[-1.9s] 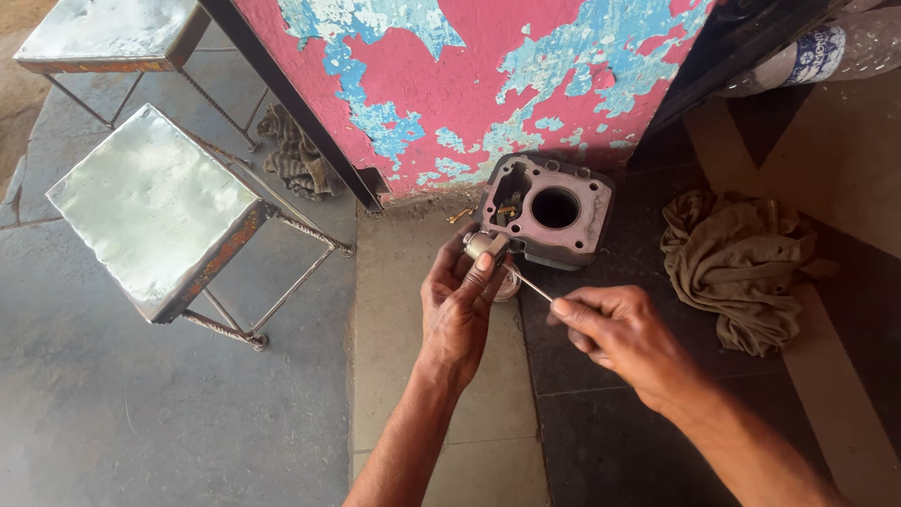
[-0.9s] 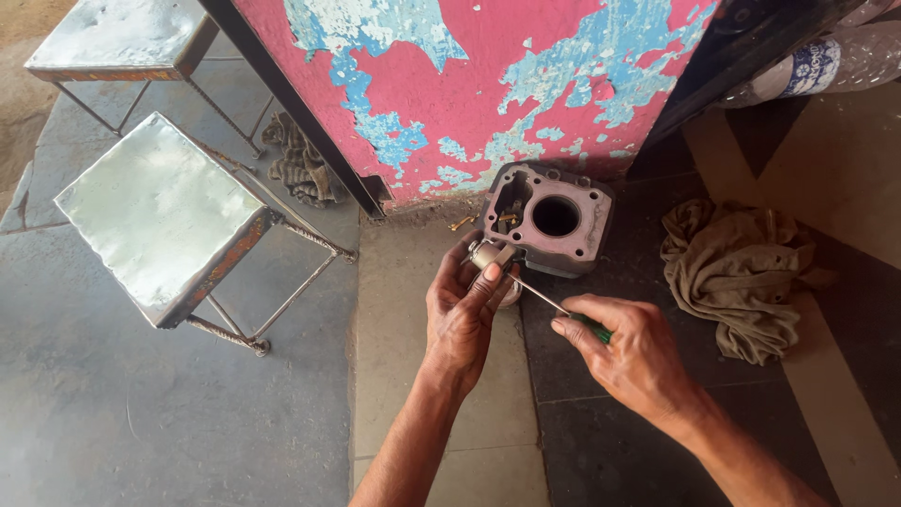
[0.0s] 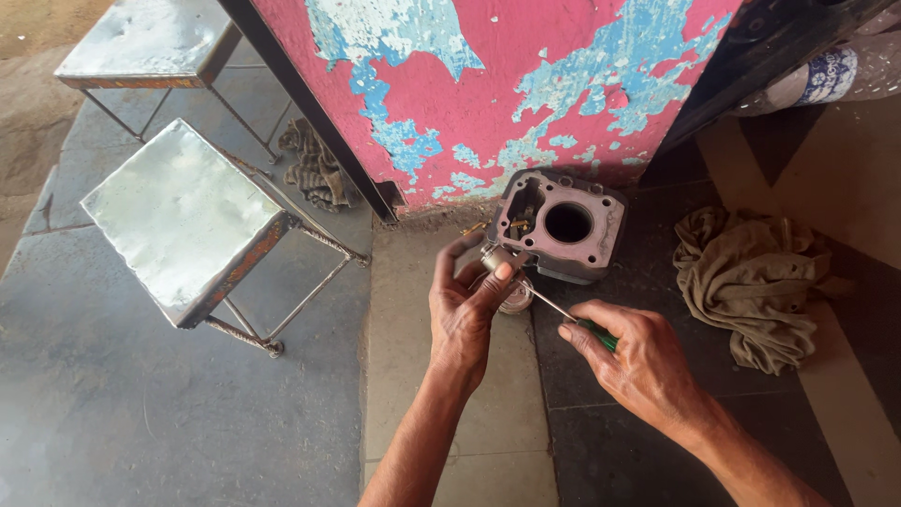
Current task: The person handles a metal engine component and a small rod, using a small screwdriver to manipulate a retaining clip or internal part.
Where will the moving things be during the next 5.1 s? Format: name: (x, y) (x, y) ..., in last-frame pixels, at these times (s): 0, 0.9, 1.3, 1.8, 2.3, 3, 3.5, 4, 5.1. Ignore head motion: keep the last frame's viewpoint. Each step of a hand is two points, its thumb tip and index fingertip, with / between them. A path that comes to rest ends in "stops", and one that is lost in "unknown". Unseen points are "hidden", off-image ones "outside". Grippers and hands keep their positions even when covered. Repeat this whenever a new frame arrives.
small metal chain tensioner: (503, 261) (563, 286) (569, 291) (569, 293) (564, 292) (525, 300) (545, 277) (518, 280) (522, 300)
green-handled screwdriver: (579, 323) (618, 286) (620, 288) (618, 292) (609, 296) (585, 330) (581, 311) (587, 308) (587, 345)
left hand: (505, 268)/(484, 240) (544, 282)/(552, 271) (547, 281)/(545, 277) (546, 283)/(546, 279) (545, 289)/(545, 277) (516, 279)/(530, 285) (542, 260)/(546, 252) (511, 261)/(519, 260) (523, 290)/(532, 283)
right hand: (564, 332)/(569, 322) (577, 299)/(573, 284) (583, 301)/(572, 292) (581, 303)/(568, 293) (570, 314)/(567, 293) (572, 334)/(568, 303) (572, 318)/(568, 283) (580, 319)/(575, 287) (589, 346)/(580, 350)

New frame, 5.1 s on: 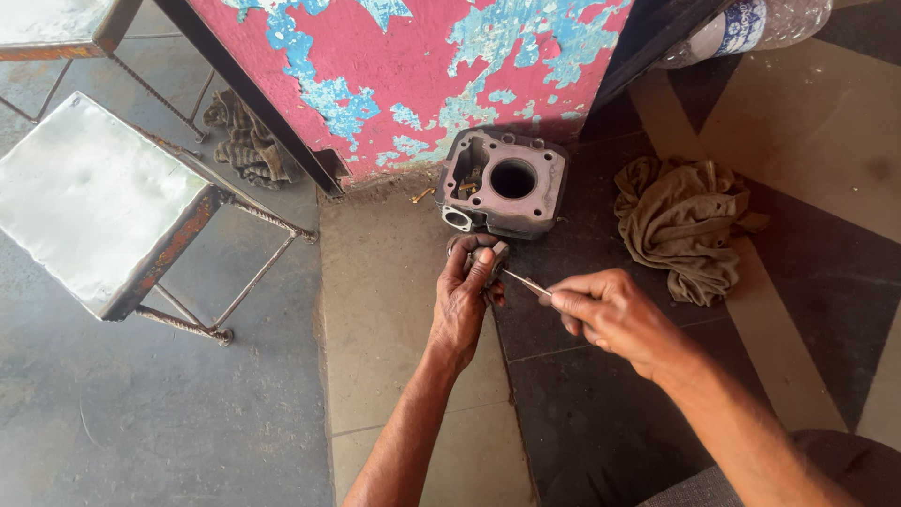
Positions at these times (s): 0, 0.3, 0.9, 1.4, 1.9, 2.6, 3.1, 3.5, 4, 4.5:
small metal chain tensioner: (487, 261) (484, 255) (488, 255) (495, 251) (527, 262) (527, 268) (526, 265) stops
green-handled screwdriver: (553, 297) (555, 299) (559, 299) (575, 278) (554, 308) stops
left hand: (487, 249)/(496, 243) (484, 246)/(492, 238) (489, 246)/(496, 235) (498, 246)/(495, 223) (535, 263)/(524, 240) (527, 260)/(534, 254) (528, 257)/(528, 250) (541, 262)/(530, 244) stops
right hand: (555, 299)/(546, 304) (546, 311)/(546, 285) (552, 305)/(554, 295) (565, 287)/(573, 272) (548, 275)/(546, 269) (546, 283)/(546, 267) (544, 276)/(542, 267) (552, 275)/(551, 265) stops

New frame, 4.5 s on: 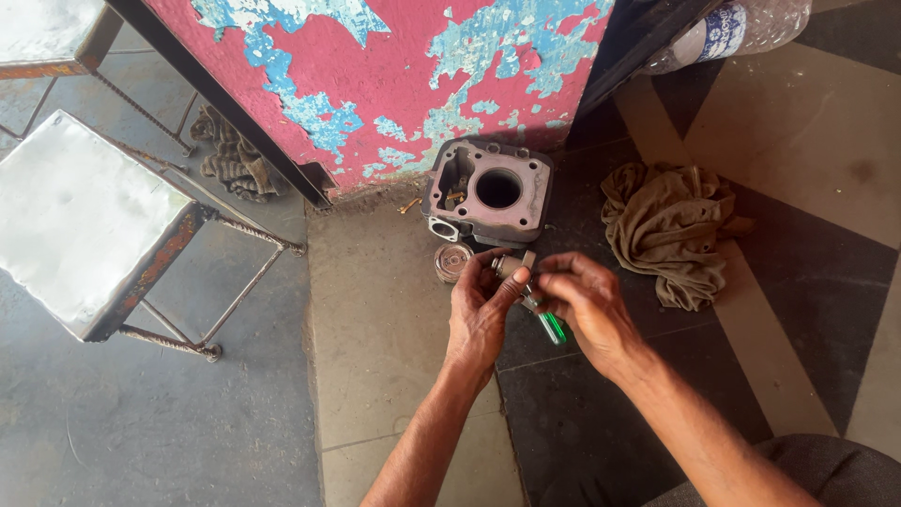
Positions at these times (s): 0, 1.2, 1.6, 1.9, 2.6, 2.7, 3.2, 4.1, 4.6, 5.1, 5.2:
small metal chain tensioner: (515, 268) (522, 258) (498, 259) (492, 268) (489, 265) (491, 268) (494, 271) (490, 272) (490, 281) (467, 285) (460, 282)
left hand: (527, 270)/(512, 251) (530, 268)/(514, 242) (504, 260)/(494, 247) (495, 268)/(494, 256) (493, 272)/(488, 252) (496, 274)/(490, 255) (500, 277)/(491, 258) (496, 276)/(489, 260) (497, 283)/(486, 261) (449, 275)/(466, 262) (441, 273)/(459, 259)
right hand: (542, 279)/(537, 277) (549, 271)/(541, 266) (526, 277)/(522, 260) (524, 267)/(517, 266) (517, 273)/(511, 266) (518, 278)/(512, 268) (522, 278)/(516, 272) (528, 283)/(529, 273) (527, 308)/(523, 301) (552, 312)/(561, 292) (566, 307)/(554, 293)

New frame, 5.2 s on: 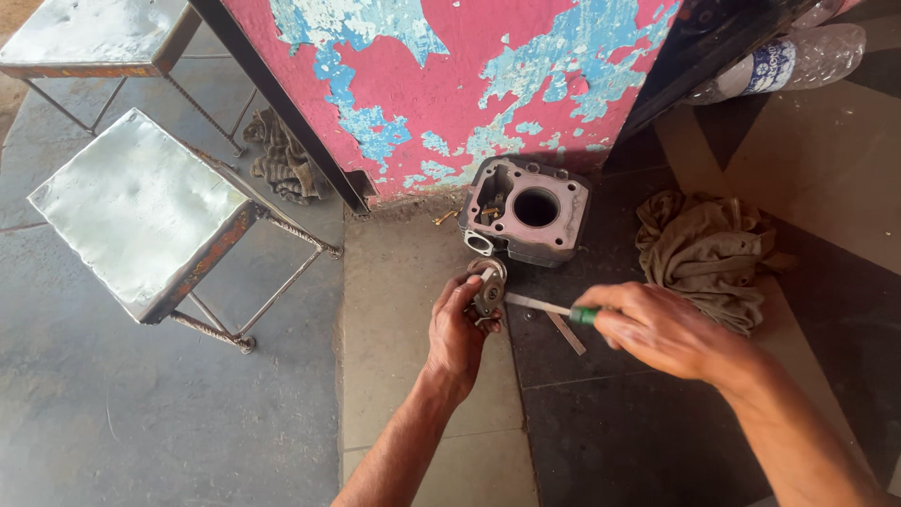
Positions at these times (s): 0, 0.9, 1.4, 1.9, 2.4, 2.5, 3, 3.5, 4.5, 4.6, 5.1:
small metal chain tensioner: (489, 292) (485, 281) (484, 273) (485, 274) (490, 275) (490, 275) (481, 272) (480, 269) (538, 294) (544, 290) (546, 294)
green-handled screwdriver: (573, 313) (555, 303) (547, 327) (549, 325) (552, 325) (552, 324) (551, 316) (550, 317) (581, 303) (586, 300) (591, 289)
left hand: (472, 282)/(489, 269) (477, 274)/(485, 264) (483, 274)/(489, 262) (484, 273)/(489, 259) (495, 280)/(486, 262) (493, 280)/(483, 261) (488, 275)/(476, 258) (489, 276)/(467, 250) (565, 315)/(531, 257) (551, 298)/(527, 256) (524, 274)/(524, 259)
right hand: (593, 322)/(580, 309) (578, 316)/(564, 299) (539, 326)/(524, 330) (545, 323)/(527, 314) (532, 339)/(537, 314) (542, 337)/(538, 309) (549, 322)/(537, 313) (547, 321)/(536, 306) (560, 284)/(545, 304) (563, 282)/(548, 302) (563, 286)/(547, 293)

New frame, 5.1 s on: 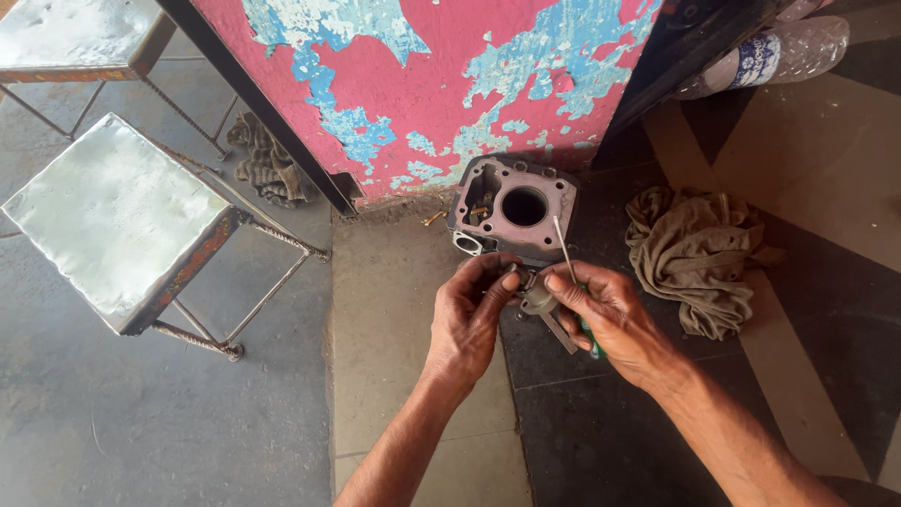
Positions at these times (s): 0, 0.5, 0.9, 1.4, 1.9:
small metal chain tensioner: (536, 293) (558, 252) (552, 270) (504, 294) (481, 285)
green-handled screwdriver: (579, 290) (600, 269) (598, 283) (565, 288) (563, 309)
left hand: (514, 274)/(514, 258) (485, 261)/(483, 247) (507, 272)/(508, 259) (491, 271)/(507, 274) (473, 266)/(489, 272)
right hand: (554, 285)/(538, 292) (559, 275)/(550, 265) (563, 268)/(555, 265) (537, 301)/(533, 281) (546, 320)/(530, 300)

